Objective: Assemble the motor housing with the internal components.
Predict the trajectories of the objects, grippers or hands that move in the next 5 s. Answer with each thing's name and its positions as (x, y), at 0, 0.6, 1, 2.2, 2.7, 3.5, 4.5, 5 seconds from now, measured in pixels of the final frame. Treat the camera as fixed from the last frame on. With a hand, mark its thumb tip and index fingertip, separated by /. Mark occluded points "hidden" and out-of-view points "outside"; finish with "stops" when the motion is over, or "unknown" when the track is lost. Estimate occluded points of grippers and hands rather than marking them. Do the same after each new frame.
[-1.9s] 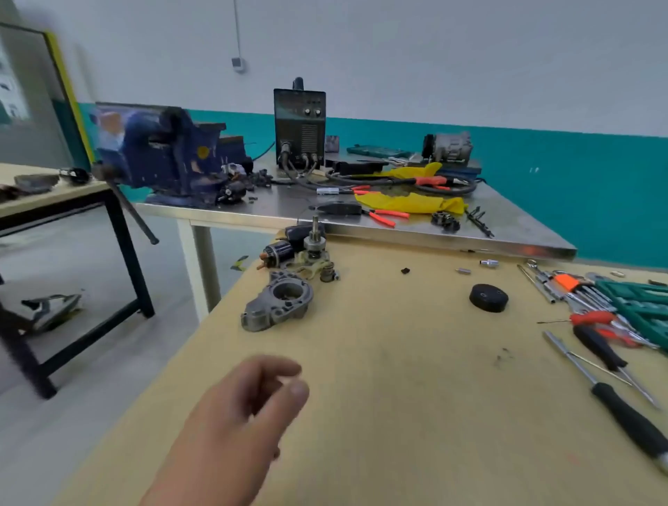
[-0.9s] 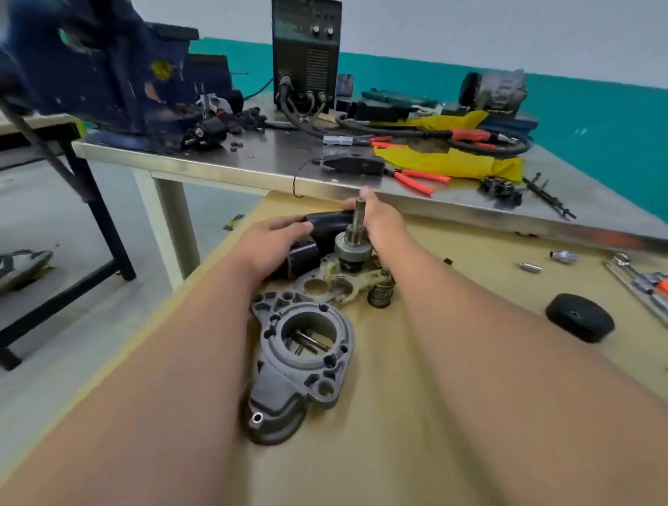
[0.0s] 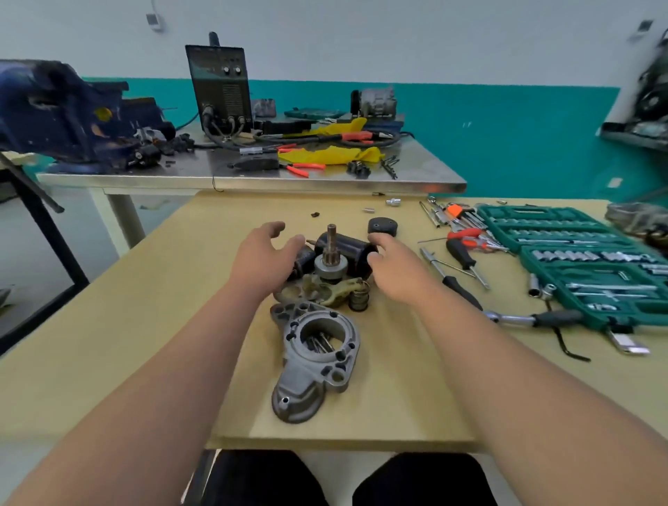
gray cast aluminum end housing: (313, 355) (230, 312) (245, 279) stops
black solenoid with copper terminals: (302, 261) (292, 258) (292, 258) (410, 264) (389, 280) (384, 280) (385, 281) (350, 297)
drive shaft with pinion gear and mounting plate: (331, 269) (333, 271) (333, 271) (329, 258) (312, 272) (324, 263) (289, 238) (277, 290)
left hand: (303, 231)/(285, 222) (258, 317)/(250, 275) (285, 234)/(269, 218) (347, 254)/(339, 249) (299, 192)/(296, 211) (342, 208)/(340, 195) (279, 196)/(284, 209) (260, 251)/(294, 270)
right hand: (372, 248)/(367, 230) (395, 270)/(394, 246) (343, 223)/(332, 216) (414, 237)/(400, 246) (381, 255)/(379, 265) (374, 255)/(374, 263) (378, 256)/(375, 269) (326, 314)/(335, 284)

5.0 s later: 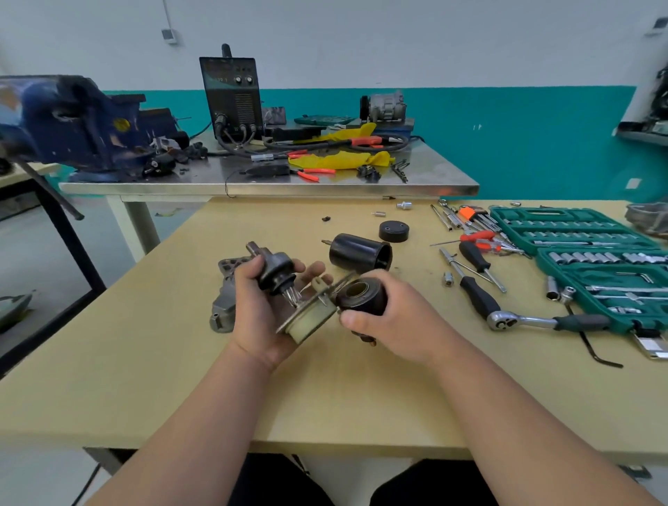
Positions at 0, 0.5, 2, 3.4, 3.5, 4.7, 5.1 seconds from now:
gray cast aluminum end housing: (225, 297) (225, 297) (224, 232) (223, 261) stops
black solenoid with copper terminals: (362, 299) (376, 312) (407, 305) (407, 304) (406, 305) (395, 309) (399, 304)
drive shaft with pinion gear and mounting plate: (290, 292) (318, 328) (365, 313) (365, 312) (363, 312) (369, 356) (387, 361)
left hand: (274, 254)/(306, 273) (330, 310)/(345, 285) (246, 244)/(229, 232) (246, 234)/(250, 243) (239, 254)/(246, 250) (388, 304)/(363, 330) (398, 301)/(389, 314)
right hand: (339, 317)/(348, 287) (357, 327)/(348, 291) (409, 275)/(397, 269) (408, 274)/(397, 270) (408, 275)/(396, 270) (393, 298)/(379, 293) (426, 250)/(392, 281)

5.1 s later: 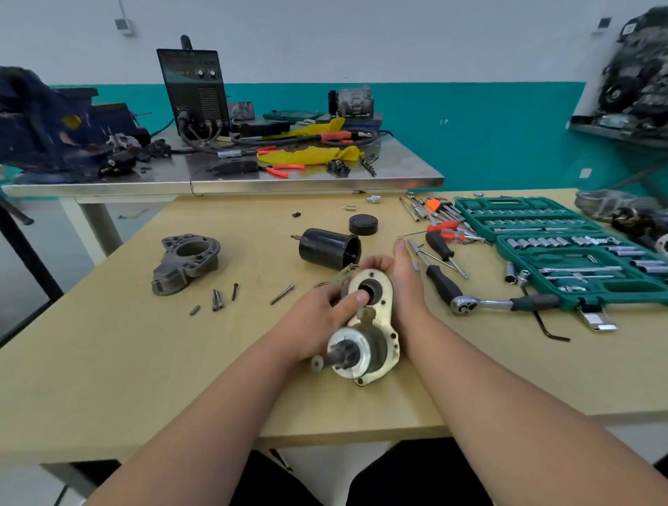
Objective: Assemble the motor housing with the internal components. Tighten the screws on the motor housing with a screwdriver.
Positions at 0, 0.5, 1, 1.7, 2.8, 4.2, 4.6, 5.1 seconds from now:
black solenoid with copper terminals: (365, 292) (351, 303) (337, 300) (327, 298) (327, 298) (347, 291) (328, 279) (325, 288)
drive shaft with pinion gear and mounting plate: (358, 348) (377, 351) (383, 322) (388, 295) (388, 295) (398, 296) (385, 308) (377, 308)
left hand: (366, 290)/(359, 303) (357, 290)/(347, 296) (323, 285)/(324, 301) (286, 281)/(336, 287) (348, 337)/(353, 346) (355, 305)/(345, 270) (339, 301)/(333, 247) (351, 302)/(340, 258)
right hand: (393, 239)/(360, 271) (398, 240)/(376, 256) (372, 293)/(359, 277) (313, 327)/(308, 316) (335, 339)/(331, 323) (386, 235)/(374, 240) (361, 239)/(351, 247) (346, 240)/(336, 247)

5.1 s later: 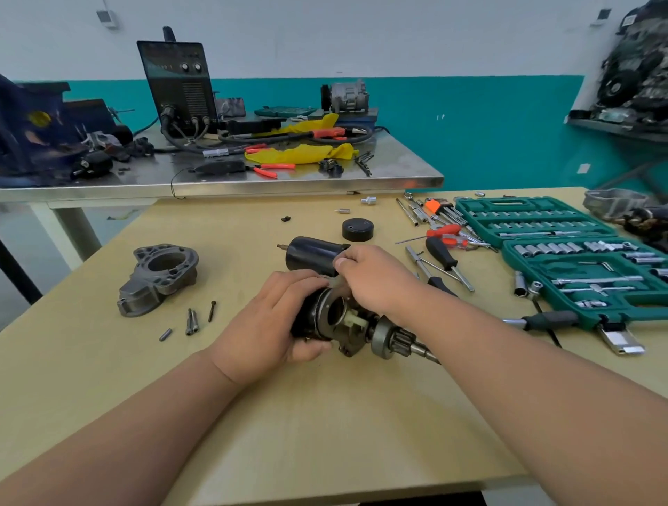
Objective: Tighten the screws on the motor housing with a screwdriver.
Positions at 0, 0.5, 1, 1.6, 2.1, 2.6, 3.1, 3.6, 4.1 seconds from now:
black solenoid with copper terminals: (311, 315) (302, 319) (282, 305) (300, 320) (310, 332) (306, 325) (303, 311) (313, 316) (323, 310)
drive shaft with pinion gear and mounting plate: (373, 333) (359, 319) (341, 290) (341, 300) (341, 298) (349, 304) (348, 301) (353, 306) (356, 303)
left hand: (341, 333)/(329, 277) (336, 332)/(327, 280) (314, 333)/(309, 274) (321, 347)/(325, 280) (328, 361)/(332, 292) (333, 354)/(322, 289) (324, 329)/(311, 275) (321, 317)/(320, 279) (325, 315)/(330, 274)
right hand: (336, 254)/(326, 260) (305, 251)/(297, 260) (314, 309)/(304, 304) (336, 312)/(326, 319) (333, 312)/(327, 322) (336, 332)/(327, 337) (335, 328)/(327, 324) (334, 331)/(326, 337) (332, 327)/(323, 328)

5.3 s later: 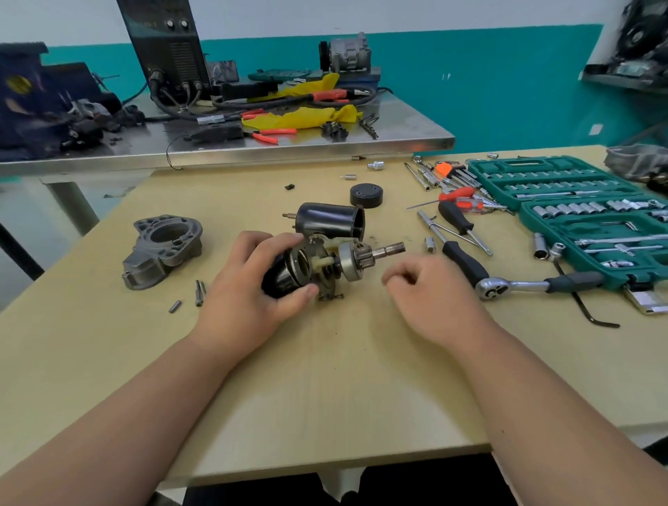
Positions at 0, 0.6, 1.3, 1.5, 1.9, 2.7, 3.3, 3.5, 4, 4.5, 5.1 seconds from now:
black solenoid with copper terminals: (285, 272) (271, 244) (286, 268) (280, 273) (300, 292) (319, 317) (332, 318) (330, 316) (330, 316) (312, 311) (316, 289)
drive shaft with pinion gear and mounting plate: (340, 261) (330, 250) (335, 259) (347, 268) (367, 272) (361, 275) (365, 276) (363, 271) (359, 269) (357, 268) (366, 271)
left hand: (313, 284)/(298, 232) (304, 248)/(293, 217) (322, 288)/(309, 225) (315, 297)/(299, 226) (333, 320)/(320, 253) (343, 352)/(340, 286) (358, 351)/(355, 280) (358, 348)/(350, 275) (357, 347)/(353, 275) (345, 346)/(333, 278) (345, 318)/(318, 256)
right hand: (392, 277)/(378, 286) (350, 257)/(347, 270) (360, 262)/(350, 262) (381, 242)/(365, 259) (401, 234)/(377, 249) (371, 288)/(370, 283) (359, 300)/(359, 307) (358, 295)/(354, 299) (353, 289)/(349, 291) (351, 288)/(347, 292) (356, 308)/(344, 289)

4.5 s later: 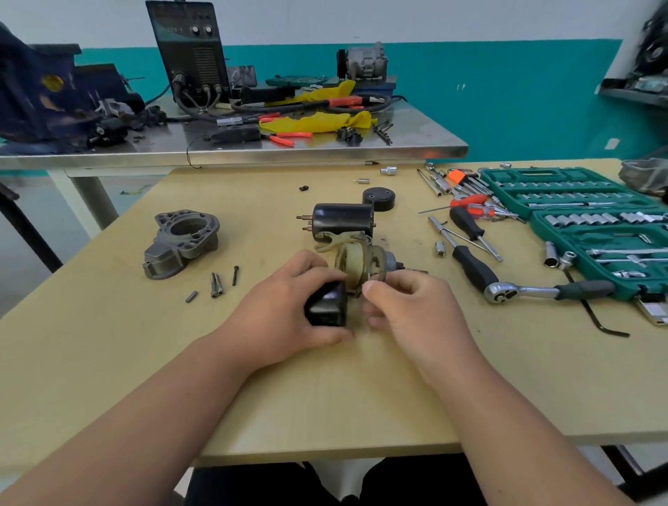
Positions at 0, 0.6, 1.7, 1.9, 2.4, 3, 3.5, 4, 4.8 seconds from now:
black solenoid with copper terminals: (326, 305) (331, 284) (326, 281) (326, 280) (324, 281) (321, 280) (323, 287) (325, 290) (334, 276)
left hand: (356, 340)/(347, 274) (358, 312)/(333, 252) (356, 301)/(332, 246) (356, 298)/(333, 244) (354, 295)/(330, 247) (346, 301)/(323, 246) (351, 319)/(343, 260) (350, 320)/(343, 262) (340, 309)/(337, 248)
right hand: (364, 284)/(360, 288) (368, 303)/(358, 285) (355, 297)/(348, 285) (357, 301)/(349, 283) (353, 300)/(346, 292) (370, 298)/(361, 292) (379, 294)/(377, 286) (374, 297)/(373, 290) (357, 297)/(358, 285)

